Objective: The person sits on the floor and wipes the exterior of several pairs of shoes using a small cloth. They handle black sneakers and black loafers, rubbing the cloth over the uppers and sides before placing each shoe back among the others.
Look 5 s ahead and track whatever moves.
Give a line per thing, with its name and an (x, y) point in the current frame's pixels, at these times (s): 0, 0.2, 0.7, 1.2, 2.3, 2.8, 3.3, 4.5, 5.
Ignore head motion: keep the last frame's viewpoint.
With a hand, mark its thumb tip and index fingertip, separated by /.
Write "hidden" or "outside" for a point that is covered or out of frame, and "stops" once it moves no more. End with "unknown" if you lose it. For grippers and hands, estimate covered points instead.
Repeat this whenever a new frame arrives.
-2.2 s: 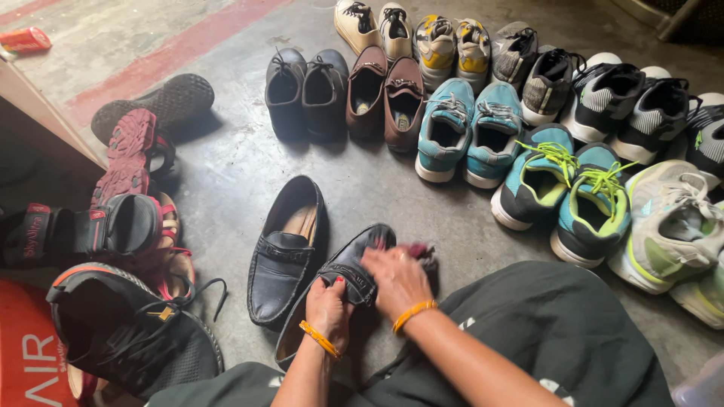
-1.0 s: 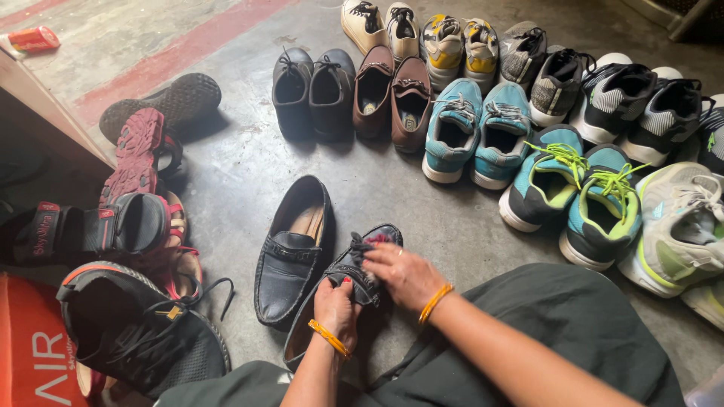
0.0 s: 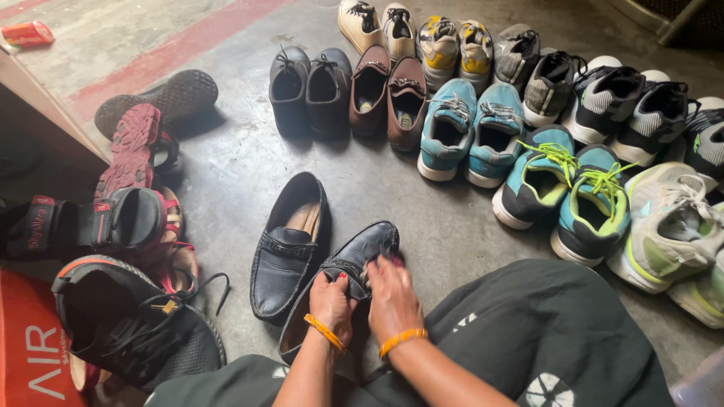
black leather loafer: (342, 285) (342, 287) (345, 285) (344, 288) (344, 285) (348, 286) (343, 282) (354, 238) (349, 221)
small dark and red cloth: (390, 261) (397, 252) (394, 223) (370, 244) (384, 267) (388, 267) (386, 268) (371, 203) (368, 183)
left hand: (345, 274)/(347, 264) (345, 276)/(348, 265) (348, 280)/(350, 269) (348, 280)/(349, 268) (347, 278)/(349, 267) (346, 278)/(347, 268) (345, 277)/(347, 268) (349, 238)/(353, 234) (348, 212)/(352, 207)
right hand: (379, 289)/(371, 265) (392, 274)/(381, 252) (391, 253)/(387, 232) (362, 273)/(351, 257) (390, 299)/(376, 269) (393, 294)/(381, 263) (377, 290)/(374, 275) (371, 227)/(363, 217) (368, 204)/(354, 195)

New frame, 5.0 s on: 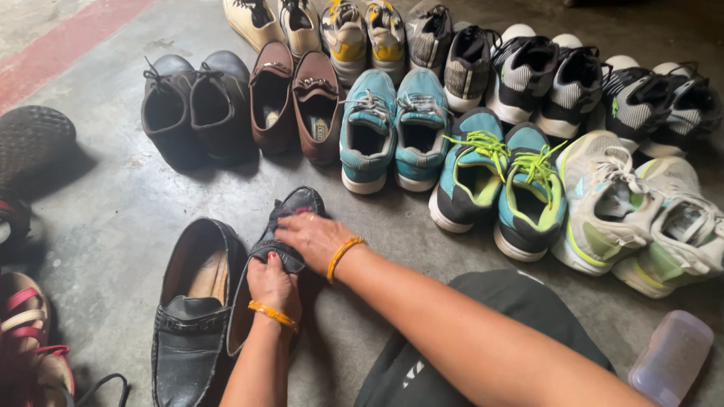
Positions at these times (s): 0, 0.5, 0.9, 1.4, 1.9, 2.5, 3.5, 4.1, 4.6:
black leather loafer: (277, 258) (264, 243) (268, 240) (264, 241) (263, 245) (272, 243) (278, 244) (266, 243) (265, 242)
small dark and red cloth: (288, 214) (298, 205) (308, 210) (306, 213) (272, 199) (320, 226) (294, 221) (287, 289) (285, 299)
left hand: (273, 248)/(277, 240) (262, 231)/(267, 227) (265, 235)/(264, 232) (268, 239)/(266, 232) (264, 240)/(261, 234) (269, 241)/(254, 250) (283, 250)/(273, 235) (217, 246)/(235, 277) (214, 250)/(255, 244)
right hand: (292, 239)/(274, 231) (298, 228)/(276, 217) (307, 231)/(294, 216) (286, 239)/(283, 225) (280, 219)/(268, 211) (322, 251)/(318, 222) (304, 265)/(276, 234) (288, 334)/(274, 297) (285, 344)/(272, 311)

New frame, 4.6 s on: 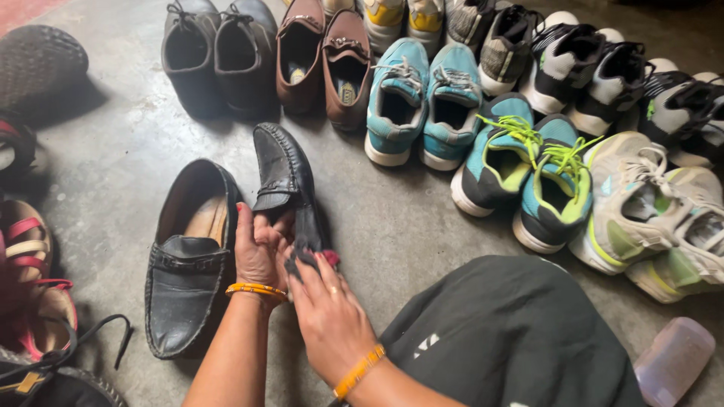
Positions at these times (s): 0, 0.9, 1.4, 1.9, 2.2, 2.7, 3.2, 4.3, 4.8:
black leather loafer: (290, 203) (299, 206) (317, 208) (359, 194) (329, 139) (346, 186) (321, 253) (303, 244) (299, 232)
small dark and red cloth: (309, 261) (325, 232) (378, 243) (398, 136) (341, 88) (385, 234) (386, 253) (289, 275) hidden
left hand: (238, 204)/(278, 205) (274, 200)/(288, 199) (351, 301)/(320, 266) (374, 172)/(384, 154) (287, 113)/(337, 88) (366, 166)/(362, 154) (354, 351)/(348, 327) (296, 281)/(268, 251) (289, 276)/(263, 238)
right hand: (306, 307)/(295, 272) (336, 262)/(322, 236) (385, 254)/(382, 236) (409, 183)/(407, 134) (350, 168)/(330, 105) (391, 246)/(386, 235) (385, 241)/(377, 237) (290, 289)/(295, 272) (299, 270)/(300, 258)

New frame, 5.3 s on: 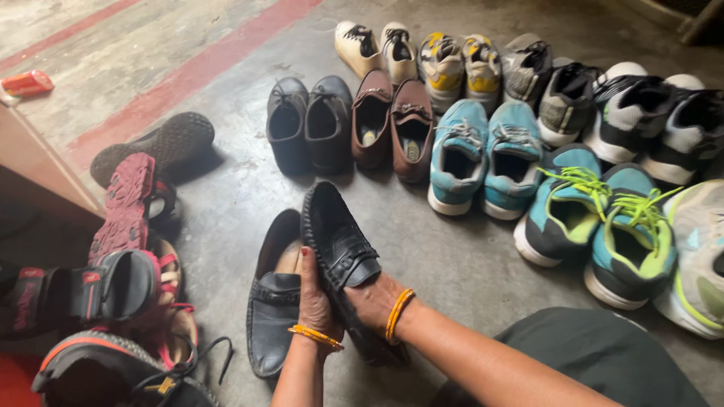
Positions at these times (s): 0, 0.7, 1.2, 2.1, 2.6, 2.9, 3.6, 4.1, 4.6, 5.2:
black leather loafer: (348, 266) (337, 226) (287, 198) (363, 228) (362, 220) (368, 217) stops
black leather loafer: (276, 292) (276, 292) (276, 292) (292, 290) (288, 300) (335, 316) (351, 302) (334, 296) (331, 312) (328, 313)
small dark and red cloth: hidden hidden hidden (411, 344) (403, 319) (409, 323) (421, 333) (363, 319) (334, 256) (336, 270)
left hand: (305, 251)/(338, 240) (312, 203)/(331, 191) (254, 196)/(274, 206) (324, 265)/(303, 244) (294, 313)/(308, 298) (311, 318)/(319, 311) (352, 294)/(364, 297) (311, 298)/(339, 293) (312, 309)/(328, 307) (308, 305)/(324, 297)
right hand: (349, 294)/(337, 281) (365, 268)/(360, 257) (360, 298)/(337, 273) (390, 308)/(399, 298) (402, 284)/(380, 241) (392, 361)/(350, 317) (411, 298)/(410, 297) (349, 383)/(341, 341) (325, 291)/(315, 263) (315, 315)/(311, 279)

